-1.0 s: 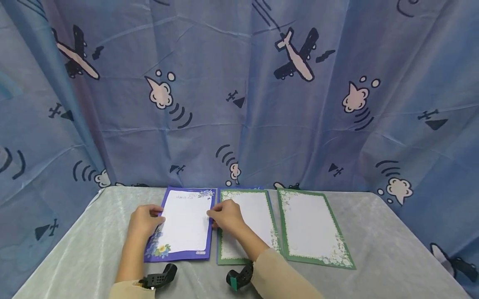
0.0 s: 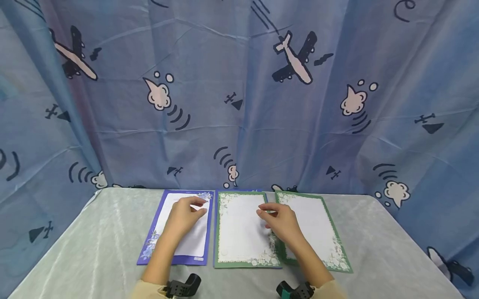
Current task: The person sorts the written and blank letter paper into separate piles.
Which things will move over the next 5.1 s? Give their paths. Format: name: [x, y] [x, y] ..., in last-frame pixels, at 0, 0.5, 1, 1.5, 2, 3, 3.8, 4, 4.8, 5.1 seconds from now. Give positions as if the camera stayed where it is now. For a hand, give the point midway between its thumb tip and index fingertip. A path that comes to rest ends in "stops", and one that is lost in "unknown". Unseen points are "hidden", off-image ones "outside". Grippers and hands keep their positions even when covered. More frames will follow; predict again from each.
green-bordered floral letter paper: [245, 228] [245, 228] [245, 228] [245, 228] [244, 228] [249, 229] [246, 229] [246, 227] [249, 218] [255, 211]
left hand: [214, 206] [228, 214] [230, 217] [231, 220] [230, 219] [230, 220] [231, 221] [231, 220] [234, 208] [239, 205]
right hand: [265, 209] [276, 209] [279, 215] [278, 217] [277, 219] [278, 218] [276, 217] [274, 219] [278, 210] [286, 202]

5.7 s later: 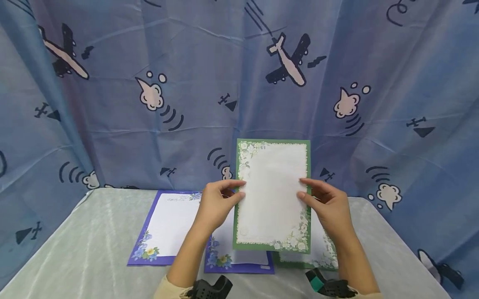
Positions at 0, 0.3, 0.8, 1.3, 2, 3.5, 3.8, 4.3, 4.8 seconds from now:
green-bordered floral letter paper: [272, 194] [295, 187] [311, 191] [312, 196] [305, 208] [296, 228] stops
left hand: [254, 189] [273, 183] [293, 190] [295, 195] [292, 207] [285, 226] stops
right hand: [308, 187] [330, 182] [347, 182] [345, 183] [332, 192] [321, 215] stops

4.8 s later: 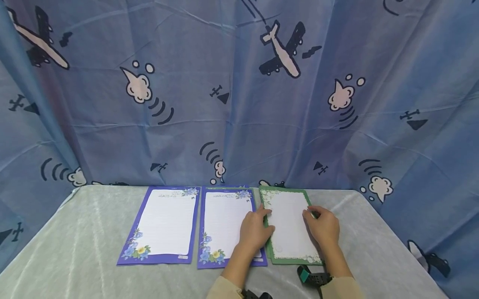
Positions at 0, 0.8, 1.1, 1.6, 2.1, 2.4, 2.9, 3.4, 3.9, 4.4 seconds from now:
left hand: [279, 218] [268, 217] [239, 212] [218, 214] [216, 216] unknown
right hand: [317, 210] [315, 211] [315, 211] [315, 211] [315, 212] [312, 213] [300, 200] [282, 200] [266, 211] [262, 218]

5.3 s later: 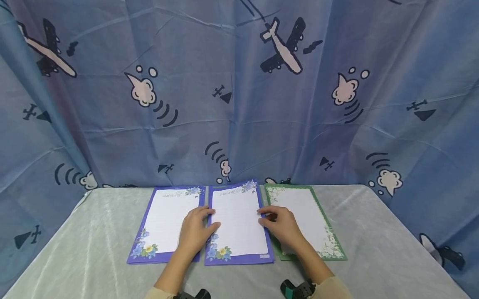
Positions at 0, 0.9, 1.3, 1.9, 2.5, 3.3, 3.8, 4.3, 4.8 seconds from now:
purple-bordered floral letter paper: [237, 223] [238, 217] [238, 217] [230, 208] [205, 194] [180, 196] [175, 198] [173, 204] [172, 209]
left hand: [225, 216] [223, 212] [223, 208] [214, 197] [187, 183] [162, 183] [160, 186] [158, 191] [159, 196]
right hand: [267, 216] [269, 211] [269, 209] [264, 202] [242, 187] [220, 189] [211, 193] [208, 200] [208, 207]

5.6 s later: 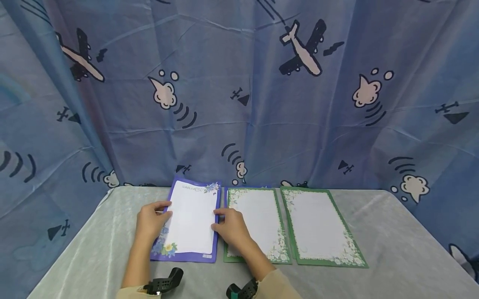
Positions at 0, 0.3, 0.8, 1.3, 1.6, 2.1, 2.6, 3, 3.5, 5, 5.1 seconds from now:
left hand: [179, 207] [179, 209] [180, 213] [180, 214] [181, 207] [217, 205] [241, 215] [245, 223] stops
right hand: [222, 218] [222, 221] [222, 222] [225, 214] [228, 215] [255, 220] [279, 217] [276, 219] [273, 223] stops

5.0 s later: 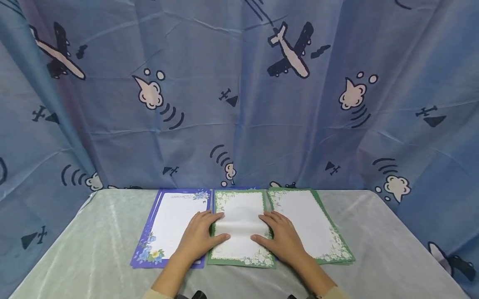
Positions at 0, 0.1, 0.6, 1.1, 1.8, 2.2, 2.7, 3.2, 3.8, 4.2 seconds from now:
green-bordered floral letter paper: [240, 226] [240, 226] [241, 230] [242, 234] [241, 233] [241, 233] [240, 231] [245, 234] [247, 225] [250, 218]
left hand: [235, 224] [234, 224] [235, 228] [240, 231] [239, 230] [236, 228] [235, 224] [236, 225] [231, 207] [234, 205]
right hand: [263, 225] [263, 225] [259, 229] [257, 230] [258, 231] [263, 226] [266, 218] [269, 216] [269, 208] [274, 203]

